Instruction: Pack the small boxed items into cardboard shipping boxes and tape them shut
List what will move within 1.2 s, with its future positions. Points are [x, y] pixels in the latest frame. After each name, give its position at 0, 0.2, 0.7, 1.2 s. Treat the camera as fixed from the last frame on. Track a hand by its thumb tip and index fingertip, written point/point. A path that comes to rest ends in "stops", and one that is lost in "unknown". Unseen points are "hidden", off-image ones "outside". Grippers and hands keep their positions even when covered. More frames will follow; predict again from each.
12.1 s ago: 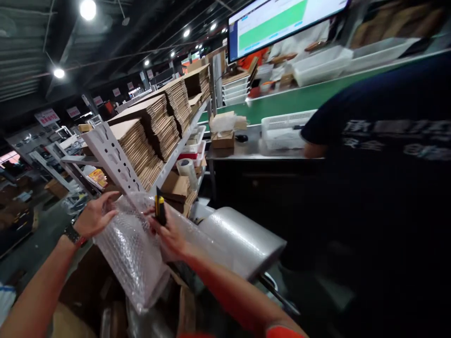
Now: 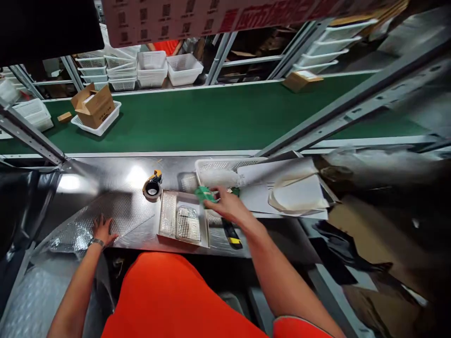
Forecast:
bubble wrap sheet: [106, 221] [97, 223] [93, 229] [100, 231]
small green box: [205, 194] [137, 201] [130, 204] [131, 208]
small green box: [235, 192] [235, 192] [235, 192] [214, 196]
left hand: [116, 234]/[111, 219] [115, 238]/[112, 222] [125, 225]/[118, 210] [132, 209]/[129, 198]
right hand: [203, 197]/[209, 193] [137, 210]/[138, 202] [184, 192]/[182, 189] [212, 202]/[215, 204]

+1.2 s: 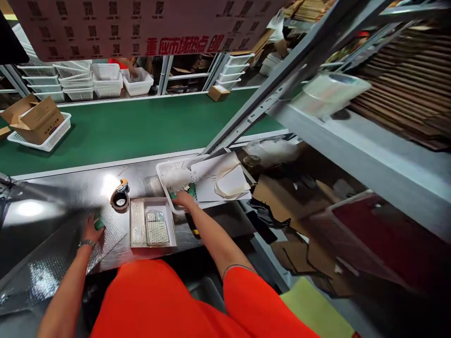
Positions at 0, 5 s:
bubble wrap sheet: [63, 263] [53, 268]
small green box: [174, 195] [91, 217]
left hand: [101, 226]/[96, 215] [89, 226]/[92, 229]
right hand: [173, 202]/[176, 203] [95, 229]/[99, 226]

